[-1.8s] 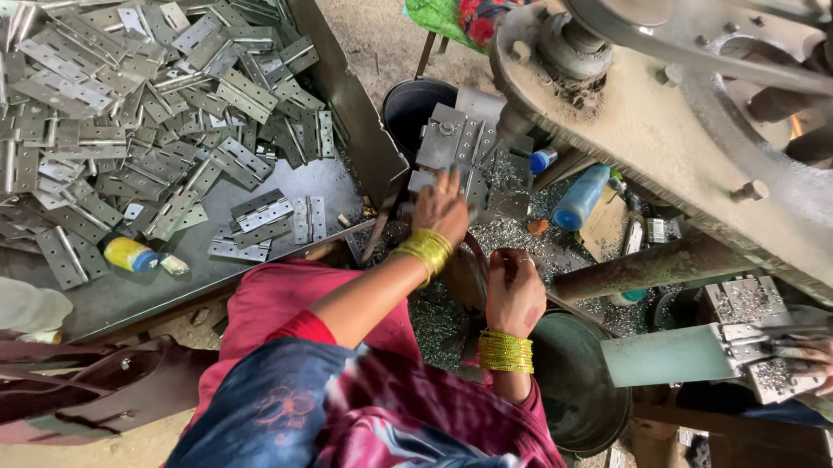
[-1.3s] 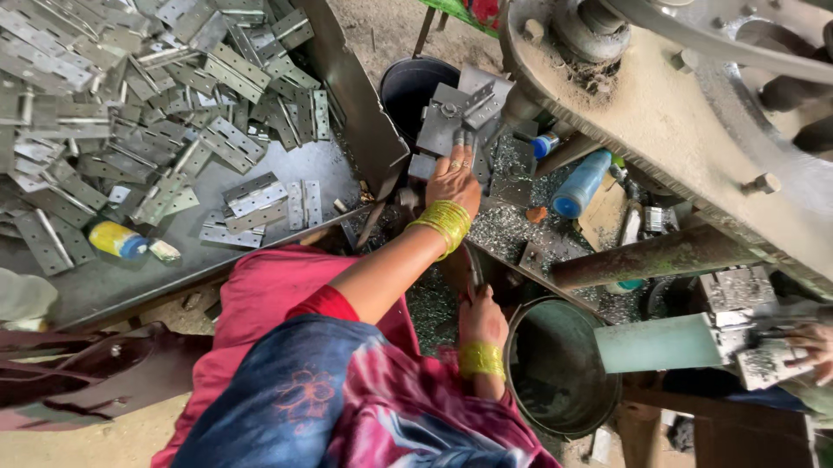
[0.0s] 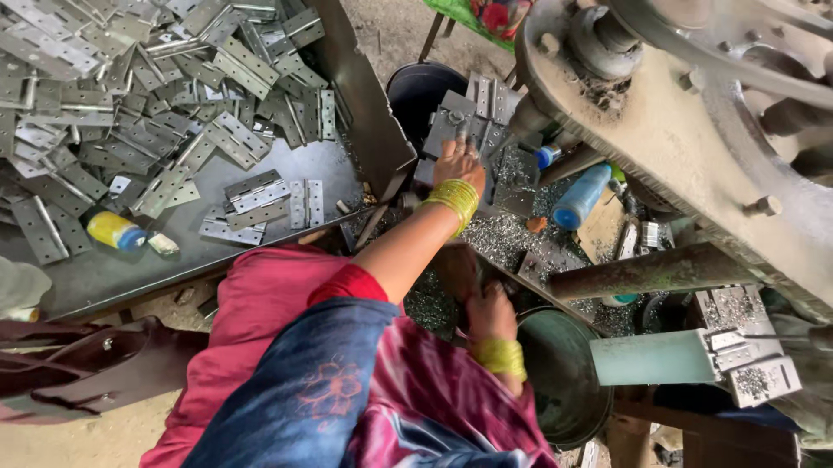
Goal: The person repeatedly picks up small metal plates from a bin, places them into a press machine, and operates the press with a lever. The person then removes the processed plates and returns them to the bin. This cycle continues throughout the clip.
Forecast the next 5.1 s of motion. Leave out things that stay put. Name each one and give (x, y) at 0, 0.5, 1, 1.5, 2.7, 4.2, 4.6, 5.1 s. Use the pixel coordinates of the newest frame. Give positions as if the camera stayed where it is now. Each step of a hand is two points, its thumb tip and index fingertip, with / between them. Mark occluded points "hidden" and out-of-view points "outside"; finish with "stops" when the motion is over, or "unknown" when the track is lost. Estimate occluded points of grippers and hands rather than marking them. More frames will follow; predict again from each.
bent metal press lever: (475, 268) (466, 279) (466, 276) (483, 253) (479, 266) (474, 254) (477, 235) (477, 235)
pair of steel hinge plates: (483, 135) (488, 137) (486, 127) (468, 192) (475, 141) (486, 128) stops
pair of steel hinge plates: (258, 192) (258, 192) (258, 192) (258, 192) (258, 192) (258, 192) (258, 175) (416, 181)
left hand: (471, 175)/(469, 167) (474, 178)/(475, 158) (481, 158)/(480, 145) (457, 213)/(470, 209) (470, 188)/(468, 177) (415, 203)/(424, 191) (254, 184)/(244, 171) (417, 185)/(424, 170)
right hand: (475, 286)/(486, 292) (460, 301)/(478, 295) (456, 306)/(471, 302) (507, 250)/(524, 242) (477, 289)/(495, 282) (505, 273)/(518, 264) (518, 226)/(532, 213) (515, 252)/(525, 248)

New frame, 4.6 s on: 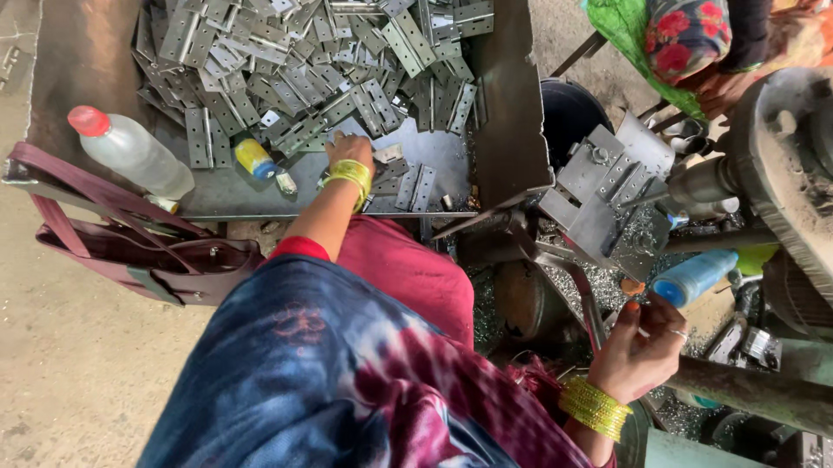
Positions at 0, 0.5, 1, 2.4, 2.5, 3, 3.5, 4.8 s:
bent metal press lever: (582, 283) (582, 283) (566, 301) (556, 310) (542, 315) (540, 315) (583, 301) (543, 315)
pair of steel hinge plates: (383, 157) (547, 222) (615, 196) (623, 181) (625, 179) (627, 177) (600, 241) (612, 199)
left hand: (370, 161)/(365, 146) (535, 221)/(548, 208) (567, 260)/(570, 235) (600, 209)/(601, 194) (599, 208)/(609, 185) (608, 208)/(612, 189) (584, 257)/(594, 260) (585, 238)/(582, 230)
right hand: (635, 303)/(654, 296) (614, 325)/(626, 324) (555, 328)/(580, 314) (540, 339)/(555, 342) (532, 342)/(549, 345) (522, 339)/(535, 347) (616, 313)/(637, 311) (529, 336)/(542, 341)

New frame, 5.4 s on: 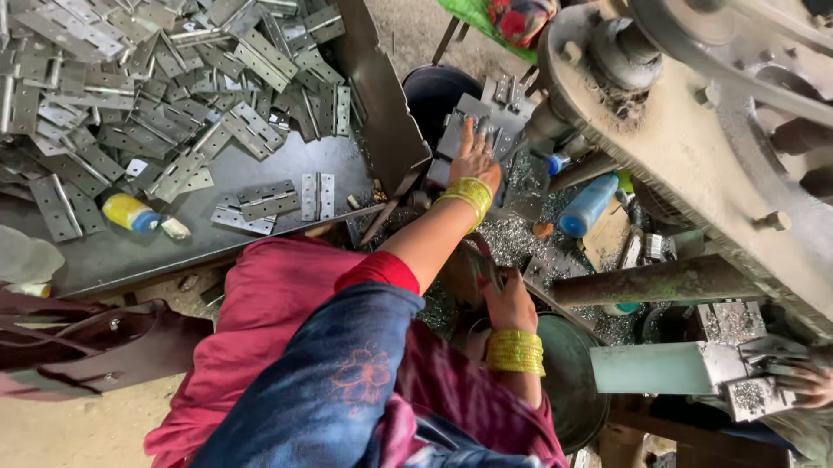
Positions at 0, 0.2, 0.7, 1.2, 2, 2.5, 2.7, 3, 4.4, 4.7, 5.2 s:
bent metal press lever: (488, 260) (471, 276) (474, 280) (490, 242) (490, 242) (489, 249) (473, 278) (484, 265) (484, 266) (472, 278) (492, 251)
pair of steel hinge plates: (268, 200) (268, 200) (268, 200) (274, 196) (485, 185) (492, 142) (496, 138) (496, 141) (495, 131) (494, 130) (513, 161)
left hand: (486, 174)/(483, 172) (483, 170)/(488, 157) (492, 170)/(491, 156) (265, 177)/(259, 159) (474, 204)/(487, 190) (480, 197)/(471, 186) (482, 196)/(475, 178) (477, 199)/(472, 185) (485, 171)/(487, 158) (486, 171)/(484, 159) (518, 188)/(528, 177)
right hand: (479, 293)/(496, 289) (462, 306)/(479, 305) (459, 308)/(469, 306) (532, 233)/(543, 232) (507, 246)/(523, 240) (494, 260)/(510, 254) (468, 299)/(490, 294) (480, 285)/(498, 287) (474, 296)/(491, 292) (453, 307)/(469, 309) (511, 246)/(537, 234)

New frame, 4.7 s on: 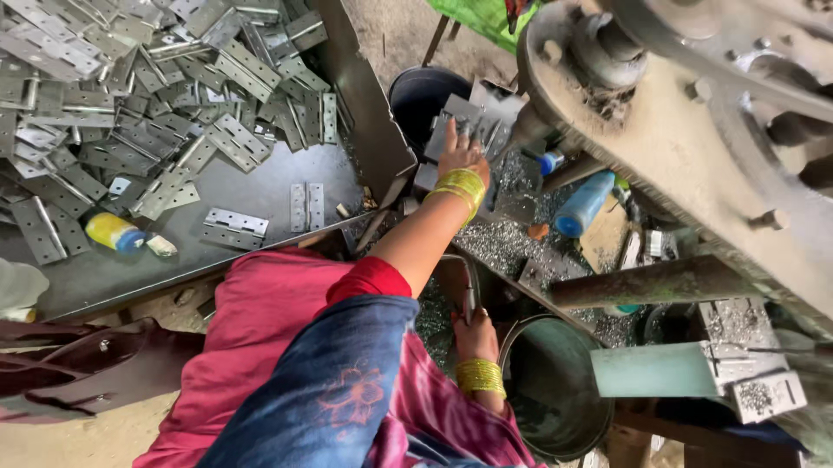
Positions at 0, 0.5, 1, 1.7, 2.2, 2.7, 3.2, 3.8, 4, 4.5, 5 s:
bent metal press lever: (467, 282) (483, 255) (479, 247) (465, 283) (470, 281) (476, 277) (471, 267) (479, 245) (479, 245) (479, 245) (480, 259)
pair of steel hinge plates: (482, 131) (501, 162) (471, 176) (469, 161) (477, 145) (481, 136) (484, 139) (484, 139) (484, 139) (484, 139) hidden
pair of steel hinge plates: (234, 229) (234, 229) (234, 229) (234, 229) (234, 229) (234, 229) (234, 229) (237, 229) (235, 233) (399, 181) (474, 153)
left hand: (477, 173)/(475, 160) (508, 189)/(518, 178) (457, 219)/(449, 214) (469, 201)/(472, 183) (472, 173)/(484, 144) (472, 183)/(473, 172) (450, 194)/(459, 179) (225, 217)/(239, 196) (214, 228)/(220, 216) (391, 189)/(397, 177) (464, 216)/(460, 203)
right hand: (449, 312)/(465, 313) (502, 249)/(527, 236) (494, 256)/(510, 245) (454, 311)/(471, 307) (459, 311)/(476, 309) (466, 305)/(487, 302) (479, 298)/(493, 284) (508, 221)/(525, 216) (511, 230)/(519, 223) (507, 259)/(516, 257) (469, 275)/(492, 253)

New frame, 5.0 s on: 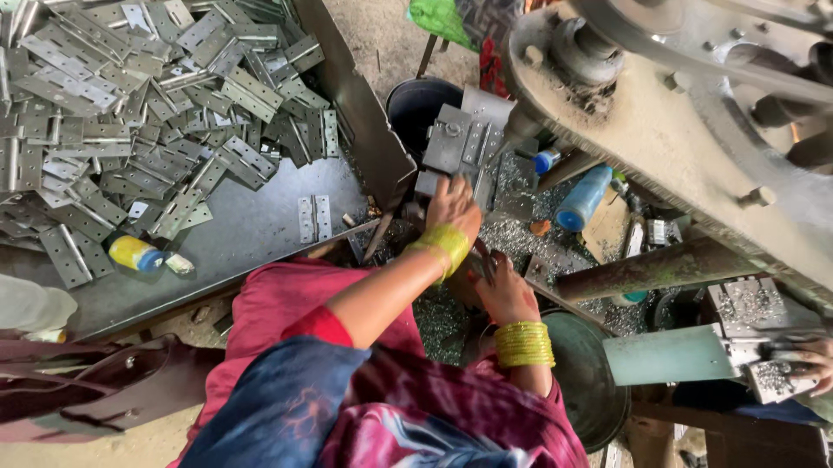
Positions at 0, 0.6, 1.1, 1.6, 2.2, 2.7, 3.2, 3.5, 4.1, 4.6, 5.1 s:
bent metal press lever: (484, 257) (484, 267) (486, 266) (476, 280) (483, 251) (481, 248) (473, 282) (471, 283) (479, 278) (483, 275) (478, 280)
pair of steel hinge plates: (471, 156) (476, 142) (478, 141) (479, 137) (472, 190) (470, 185) (465, 163) (473, 154) (474, 144) (477, 146) (488, 140)
left hand: (466, 217)/(461, 205) (468, 190)/(469, 174) (472, 177)/(472, 165) (476, 170)/(475, 158) (477, 212)/(484, 214) (461, 212)/(467, 187) (467, 199)/(468, 185) (476, 184)/(473, 169) (473, 182)/(470, 175) (463, 184)/(462, 169) (329, 215)/(318, 199)
right hand: (475, 274)/(496, 251) (483, 295)/(497, 292) (483, 299)/(496, 294) (477, 303)/(494, 297) (501, 250)/(519, 237) (494, 256)/(510, 246) (465, 308)/(480, 309) (470, 304)/(483, 305) (471, 301)/(489, 300) (471, 310)/(483, 311) (479, 306)/(496, 307)

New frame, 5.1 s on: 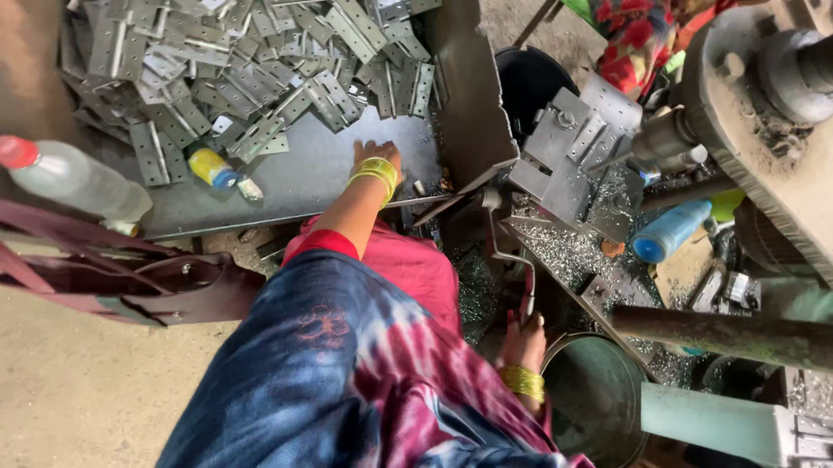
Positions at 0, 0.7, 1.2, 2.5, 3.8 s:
bent metal press lever: (530, 282) (549, 269) (547, 268) (526, 284) (560, 271)
pair of steel hinge plates: (379, 159) (405, 170) (582, 146) (587, 144) (569, 173)
left hand: (399, 175)/(390, 155) (408, 174)/(406, 170) (539, 214)/(533, 207) (559, 184)/(558, 174) (562, 200)/(560, 194)
right hand: (524, 308)/(540, 314) (540, 295)/(567, 291) (528, 291)/(563, 282) (519, 304)/(534, 309) (588, 275)/(603, 271)

